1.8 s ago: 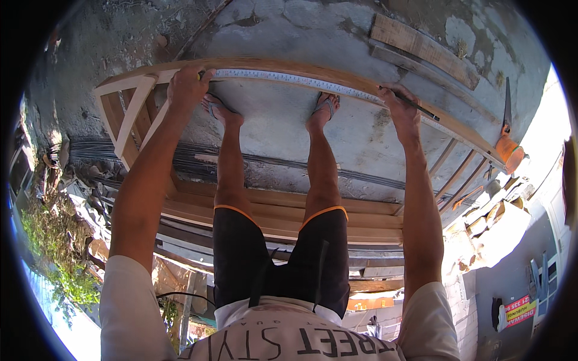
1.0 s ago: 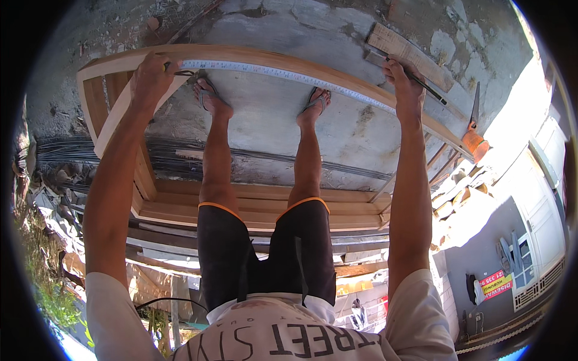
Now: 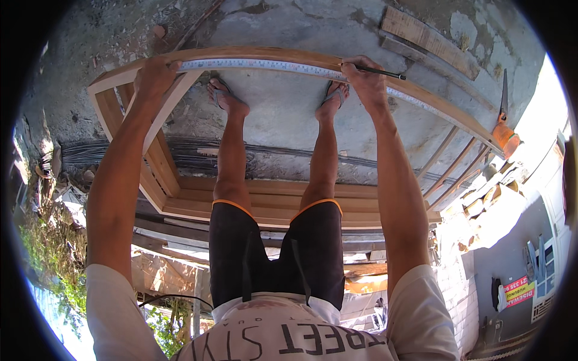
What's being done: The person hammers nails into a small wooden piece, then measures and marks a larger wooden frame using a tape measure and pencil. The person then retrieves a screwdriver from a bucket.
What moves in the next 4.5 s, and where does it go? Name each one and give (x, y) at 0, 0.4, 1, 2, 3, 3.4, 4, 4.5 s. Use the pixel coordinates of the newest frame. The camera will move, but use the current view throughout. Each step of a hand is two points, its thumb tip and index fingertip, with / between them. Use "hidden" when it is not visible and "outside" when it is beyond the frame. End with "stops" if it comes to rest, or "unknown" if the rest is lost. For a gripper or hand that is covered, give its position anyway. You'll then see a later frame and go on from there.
tape measure: (172, 66) (171, 67) (170, 68) (149, 68) (144, 71) (141, 72) (153, 64) (130, 84)
black pencil: (376, 71) (374, 74) (372, 73) (452, 81) (313, 42) (263, 65) (327, 112) (406, 110)
left hand: (179, 62)/(169, 64) (176, 64)/(167, 63) (177, 63)/(168, 64) (155, 64)/(149, 64) (154, 66)/(141, 69) (152, 66)/(143, 70) (156, 60)/(148, 57) (132, 84)/(131, 83)
right hand: (345, 64)/(343, 63) (346, 67)/(342, 65) (344, 69)/(340, 65) (419, 49)/(415, 46) (281, 48)/(280, 50) (245, 59)/(245, 54) (325, 96)/(326, 95) (410, 103)/(400, 103)

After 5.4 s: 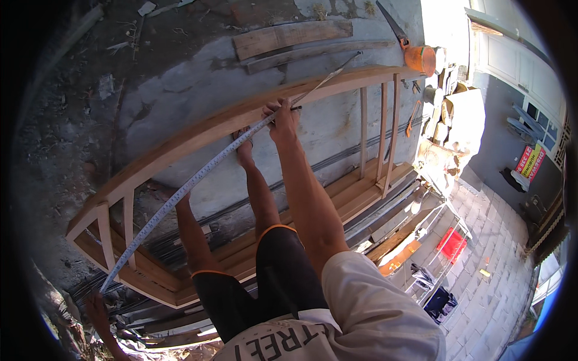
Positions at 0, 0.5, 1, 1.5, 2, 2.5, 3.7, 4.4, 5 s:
tape measure: (96, 298) (116, 300) (106, 265) (87, 241) (76, 250) (81, 237) stops
black pencil: (292, 109) (303, 121) (209, 169) (226, 142) (215, 144) (220, 138) (200, 168) (201, 141) (200, 143)
left hand: (98, 296)/(96, 294) (125, 299)/(119, 295) (112, 258)/(110, 256) (92, 235)/(91, 232) (82, 245)/(79, 241) (89, 230)/(85, 229) stops
right hand: (288, 98)/(279, 100) (293, 111)/(284, 116) (195, 159)/(199, 162) (214, 138)/(216, 141) (203, 141)/(206, 142) (206, 137)/(210, 139) (178, 151)/(180, 149) stops

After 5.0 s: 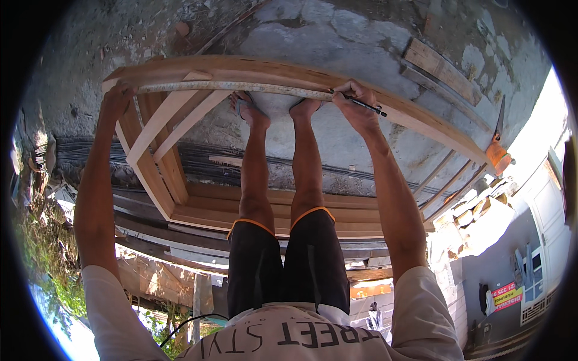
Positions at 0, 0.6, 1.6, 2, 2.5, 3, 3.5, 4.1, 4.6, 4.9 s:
black pencil: (363, 105) (373, 102) (305, 108) (296, 102) (297, 100) (304, 94) (306, 89) (276, 82) (248, 78) (249, 68)
left hand: (133, 88)/(129, 88) (134, 89)/(133, 85) (137, 87)/(132, 83) (133, 88)/(131, 87) (131, 90)/(131, 87) (137, 87)/(130, 84) (139, 84)/(135, 83) (140, 85)/(135, 81) stops
right hand: (335, 94)/(338, 93) (344, 89)/(343, 91) (280, 93)/(281, 89) (275, 86)/(276, 83) (276, 84)/(276, 82) (279, 84)/(281, 80) (283, 82)/(284, 79) (249, 74)/(251, 72) (223, 73)/(225, 69) (223, 70)/(224, 68)

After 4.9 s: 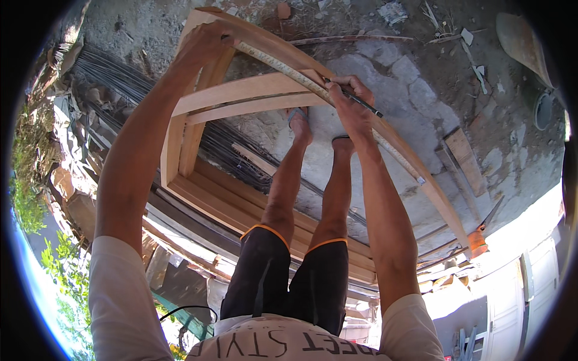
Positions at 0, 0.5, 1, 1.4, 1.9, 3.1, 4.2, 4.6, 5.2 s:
tape measure: (226, 39) (227, 39) (227, 40) (228, 39) (229, 40) (188, 20) (184, 18) (184, 18) (194, 18)
black pencil: (357, 99) (359, 98) (360, 99) (364, 96) (342, 100) (347, 105) (345, 107) (340, 101) (340, 37)
left hand: (234, 40)/(229, 31) (235, 40)/(231, 31) (235, 40)/(228, 32) (237, 40)/(229, 32) (239, 41)/(232, 34) (198, 18)/(195, 16) stops
right hand: (334, 86)/(333, 83) (334, 85)/(334, 82) (335, 85)/(334, 82) (341, 81)/(340, 77) (325, 87)/(333, 78) (335, 93)/(335, 85) (328, 93)/(334, 88) (328, 79)/(332, 77) (310, 23)/(308, 28)

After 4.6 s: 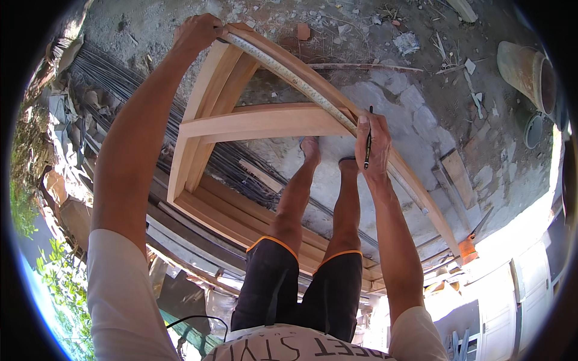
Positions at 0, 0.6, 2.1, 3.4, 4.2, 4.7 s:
tape measure: (217, 32) (220, 31) (218, 32) (224, 33) (195, 187) (267, 296)
black pencil: (368, 139) (375, 79) (347, 84) (301, 43) (344, 308) (336, 289)
left hand: (222, 31)/(219, 27) (224, 29)/(221, 26) (227, 31)/(222, 27) (226, 25)/(222, 26) (216, 181)/(205, 175) (284, 290)/(276, 283)
right hand: (361, 118)/(362, 114) (349, 61)/(344, 64) (317, 71)/(318, 69) (274, 35)/(277, 31) (348, 300)/(338, 300) (338, 285)/(334, 282)

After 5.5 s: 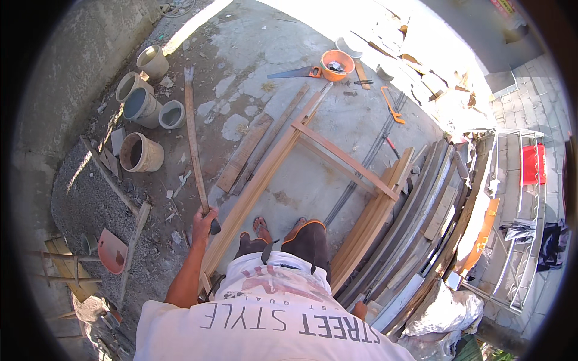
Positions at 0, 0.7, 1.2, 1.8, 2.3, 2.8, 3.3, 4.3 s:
tape measure: (212, 225) (297, 183) (394, 138) (402, 100) (405, 82) (400, 85) (394, 72) (315, 62)
black pencil: (348, 224) (355, 163) (401, 125) (404, 91) (404, 74) (394, 77) (388, 65) (306, 61)
left hand: (215, 210)/(213, 208) (307, 168)/(289, 157) (342, 120)/(337, 130) (311, 158)/(305, 161) (333, 117)/(334, 127) (350, 116)/(356, 122) (345, 129)/(348, 134) (306, 97)/(299, 101)
right hand: (357, 297)/(353, 302) (349, 182)/(352, 178) (386, 136)/(391, 138) (395, 204)/(402, 213) (400, 83)/(406, 85) (397, 87)/(402, 86) (391, 74)/(396, 74) (318, 66)/(315, 60)

